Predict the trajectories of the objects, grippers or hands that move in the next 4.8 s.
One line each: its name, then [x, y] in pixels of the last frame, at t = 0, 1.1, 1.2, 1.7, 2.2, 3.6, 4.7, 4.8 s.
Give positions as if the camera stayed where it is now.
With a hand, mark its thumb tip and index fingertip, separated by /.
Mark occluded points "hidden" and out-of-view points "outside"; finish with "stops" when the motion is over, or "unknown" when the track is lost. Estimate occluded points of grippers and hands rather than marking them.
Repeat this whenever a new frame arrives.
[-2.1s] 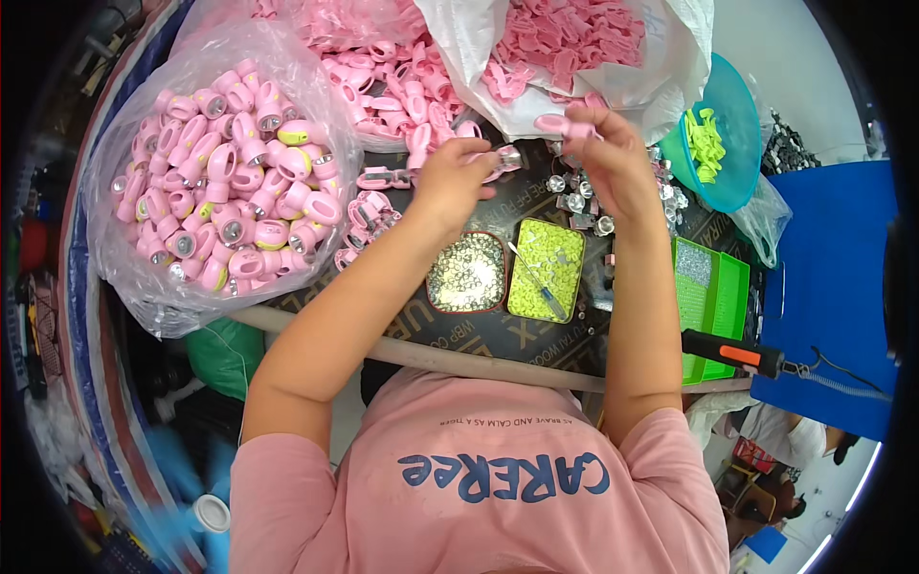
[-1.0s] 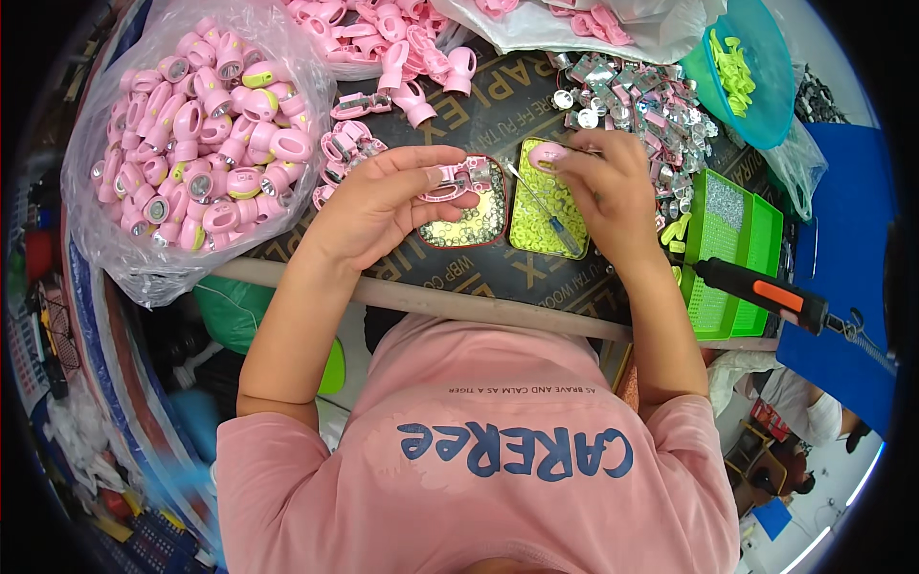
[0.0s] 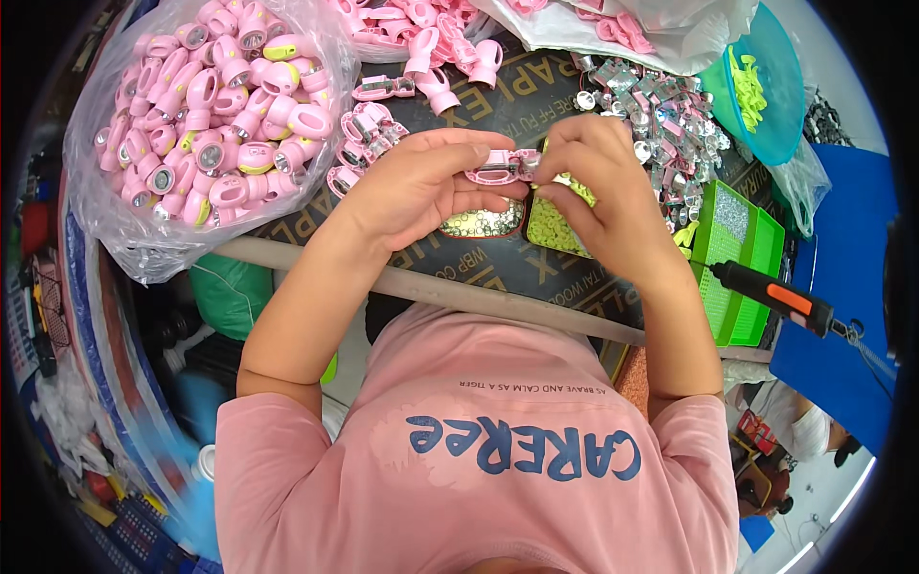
pink flashlight body with lamp module: [503, 166] [468, 145] [466, 149] [482, 149] [514, 167] [523, 144] [544, 158] [544, 160]
pink flashlight shell half: hidden hidden [579, 156] [584, 160] [516, 156] [524, 128] [543, 143] [543, 145]
small yellow switch button: hidden hidden hidden hidden hidden [530, 146] [559, 164] [561, 167]
left hand: [482, 145]/[514, 149] [442, 135]/[473, 123] [440, 139]/[471, 127] [457, 136]/[487, 129] [489, 154]/[532, 137] [509, 152]/[521, 91] [496, 142]/[514, 114] [493, 132]/[516, 113]
right hand: [551, 187]/[557, 172] [558, 167]/[562, 156] [594, 165]/[595, 149] [602, 177]/[599, 149] [549, 176]/[545, 139] [541, 174]/[551, 115] [542, 181]/[556, 128] [543, 179]/[555, 130]

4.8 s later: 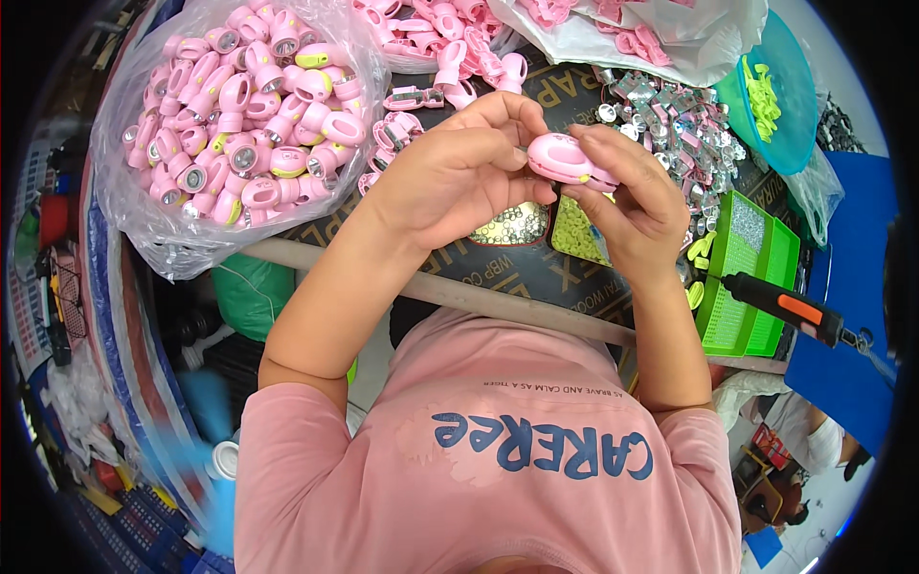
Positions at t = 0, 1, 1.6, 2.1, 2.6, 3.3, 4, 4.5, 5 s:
pink flashlight body with lamp module: [569, 171] [591, 162] [572, 169] [574, 169] [584, 183] [584, 201] [581, 185] [611, 202] [630, 201]
pink flashlight shell half: [567, 156] [593, 149] [572, 155] [573, 155] [585, 172] [587, 191] [588, 178] [619, 193] [624, 203]
small yellow switch button: [584, 178] [606, 169] [582, 171] [584, 171] [587, 181] hidden hidden hidden hidden
yellow oval battery cover: hidden hidden hidden hidden hidden hidden hidden [660, 250] [647, 223]
left hand: [521, 144]/[543, 126] [498, 205]/[509, 193] [516, 158]/[515, 144] [514, 157]/[519, 146] [555, 202]/[593, 141] [593, 213]/[604, 172] [572, 125]/[598, 182] [614, 147]/[634, 181] [620, 147]/[641, 165]
right hand: [568, 190]/[579, 143] [587, 185]/[605, 130] [575, 189]/[584, 136] [571, 187]/[585, 137] [577, 197]/[598, 152] [580, 229]/[615, 189] [664, 195]/[656, 196] [657, 263]/[671, 252] [646, 240]/[660, 192]

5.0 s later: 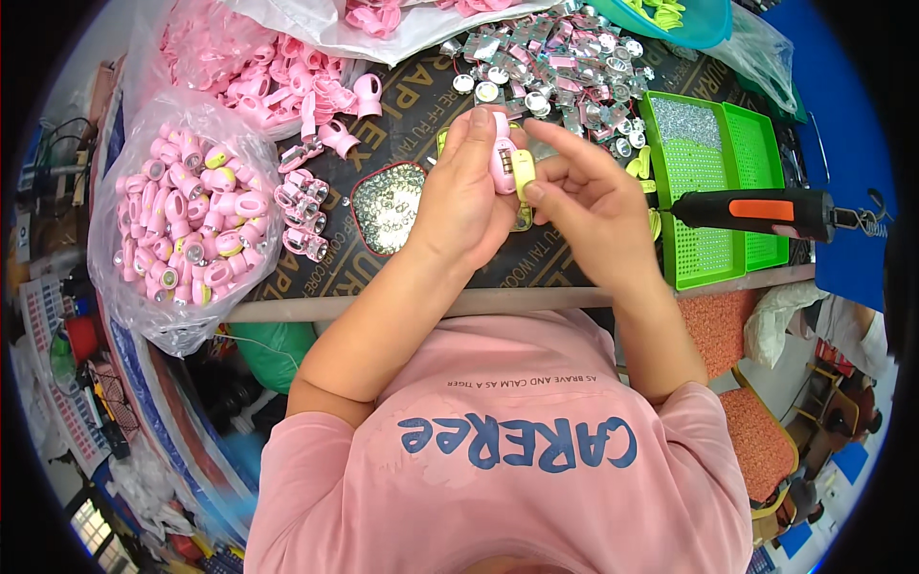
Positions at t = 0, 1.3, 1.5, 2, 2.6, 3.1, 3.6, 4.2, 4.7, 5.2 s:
pink flashlight body with lamp module: [504, 158] [502, 164] [527, 167] [553, 226] [601, 233] [597, 234] [597, 234] [594, 235] [601, 232] [587, 270]
pink flashlight shell half: [498, 162] [499, 170] [524, 174] [554, 226] [601, 233] [597, 233] [597, 233] [595, 234] [602, 231] [586, 275]
yellow oval battery cover: [524, 172] [513, 171] [545, 162] [571, 211] hidden hidden hidden hidden hidden [599, 272]
black and orange electric screwdriver: [755, 211] [755, 211] [755, 211] [755, 211] [779, 181] [773, 183] [793, 218] [753, 212] [753, 226] [825, 183]
left hand: [465, 112]/[500, 117] [475, 122]/[504, 124] [497, 140]/[507, 125] [542, 246]/[562, 209] [587, 254]/[604, 226] [584, 254]/[600, 221] [585, 255]/[599, 221] [582, 255]/[594, 224] [582, 254]/[599, 231] [569, 296]/[584, 288]
right hand: [529, 189]/[527, 134] [522, 194]/[524, 164] [538, 193]/[549, 159] [715, 251]/[788, 243] [738, 151]/[756, 157] [731, 153]/[746, 157] [774, 189]/[770, 192] [687, 196]/[701, 197] [697, 211]/[717, 207] [809, 152]/[807, 166]

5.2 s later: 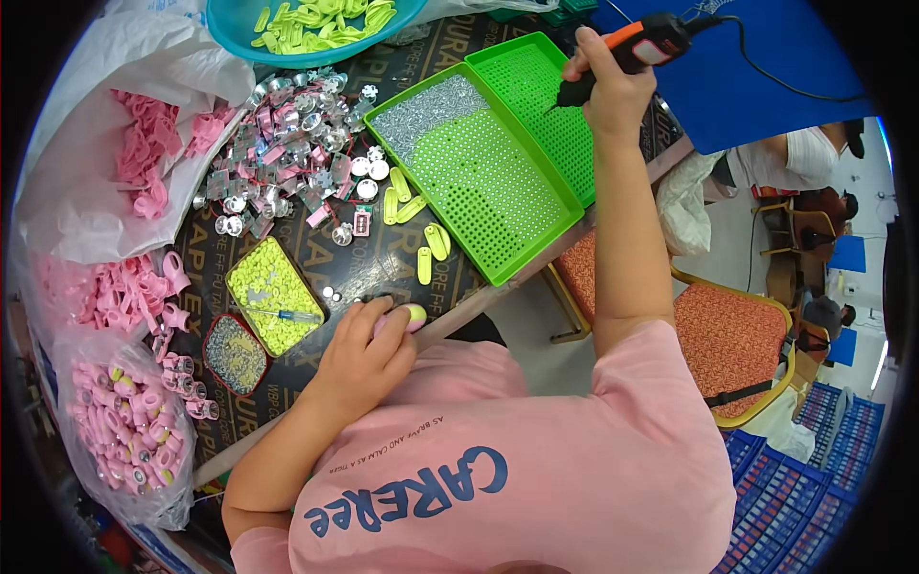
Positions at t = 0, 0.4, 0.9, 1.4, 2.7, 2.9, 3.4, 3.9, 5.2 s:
pink flashlight body with lamp module: [402, 319] [409, 326] [401, 333] [414, 322] [407, 329] [408, 328] [402, 328] [272, 307] [273, 327]
pink flashlight shell half: [404, 324] [411, 331] [397, 337] [411, 326] [406, 332] [406, 332] [402, 334] [272, 304] [273, 323]
black and orange electric screwdriver: [626, 53] [604, 54] [633, 57] [399, 274] [380, 282] [379, 274] [359, 313] [319, 263] [319, 263]
left hand: [402, 349]/[404, 339] [400, 358]/[402, 346] [404, 366]/[406, 360] [417, 353]/[422, 330] [415, 370]/[421, 344] [415, 370]/[419, 346] [414, 371]/[417, 355] [275, 328]/[256, 303] [285, 353]/[253, 333]
right hand: [581, 36]/[589, 52] [554, 41]/[557, 51] [597, 36]/[595, 48] [397, 280]/[408, 253] [369, 312]/[390, 286] [367, 304]/[390, 279] [358, 335]/[382, 304] [455, 246]/[446, 217] [295, 327]/[273, 292]

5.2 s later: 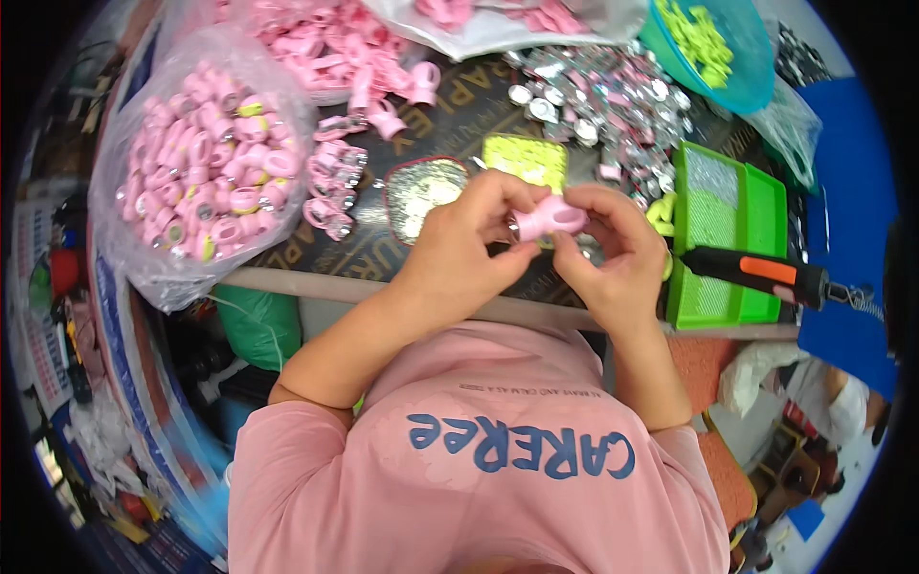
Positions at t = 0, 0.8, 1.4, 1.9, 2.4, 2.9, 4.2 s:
pink flashlight body with lamp module: [547, 220] [400, 187] [136, 147] hidden hidden hidden hidden
pink flashlight shell half: [550, 217] [401, 184] [136, 147] hidden hidden hidden hidden
left hand: [534, 248]/[529, 208] [393, 218]/[374, 181] [150, 130]/[134, 119] [364, 112]/[372, 90] [327, 212]/[332, 163] [363, 224]/[350, 163] [391, 76]/[408, 45]
right hand: [560, 236]/[574, 197] [492, 216]/[503, 155] [568, 129]/[573, 103] [533, 115]/[526, 84] [380, 169]/[365, 140] [364, 132]/[353, 121] [467, 77]/[467, 64]

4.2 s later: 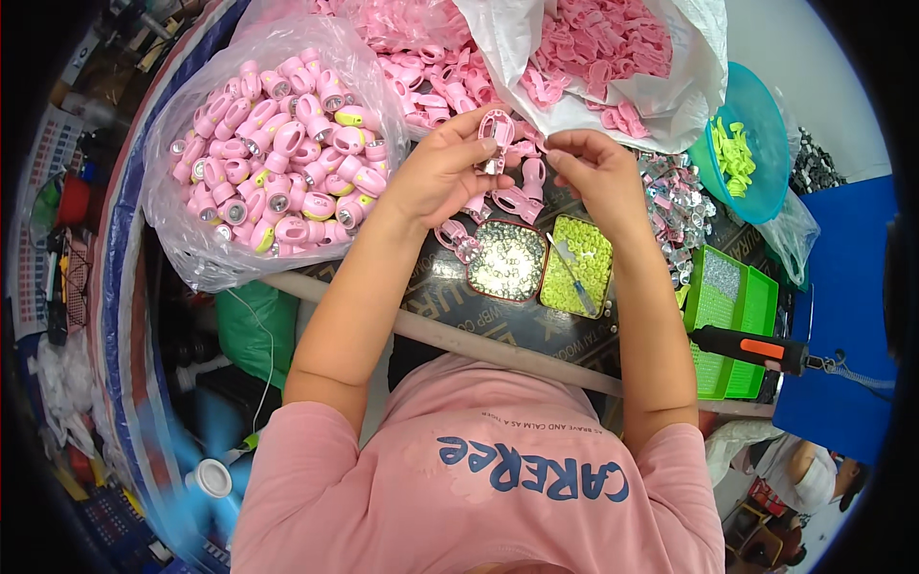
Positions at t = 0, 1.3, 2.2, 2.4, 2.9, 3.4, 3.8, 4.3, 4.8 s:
pink flashlight half with lamp module: [494, 142] [506, 196] [515, 240] [531, 253] [522, 246] [521, 241] [524, 242] [514, 242] [504, 241]
small yellow switch button: hidden hidden [570, 243] [566, 241] [552, 244] [553, 242] [544, 252] hidden hidden
left hand: [494, 138]/[509, 112] [496, 193]/[505, 179] [505, 254]/[522, 227] [515, 257]/[530, 234] [514, 222]/[532, 211] [522, 228]/[539, 216] [527, 230]/[543, 230] [521, 223]/[539, 214] [520, 221]/[534, 213]
right hand: [549, 156]/[549, 143] [572, 221]/[567, 217] [579, 235]/[575, 227] [572, 236]/[566, 221] [558, 251]/[559, 230] [557, 252]/[563, 226] [552, 254]/[562, 232] [548, 248]/[540, 230] [534, 244]/[517, 229]

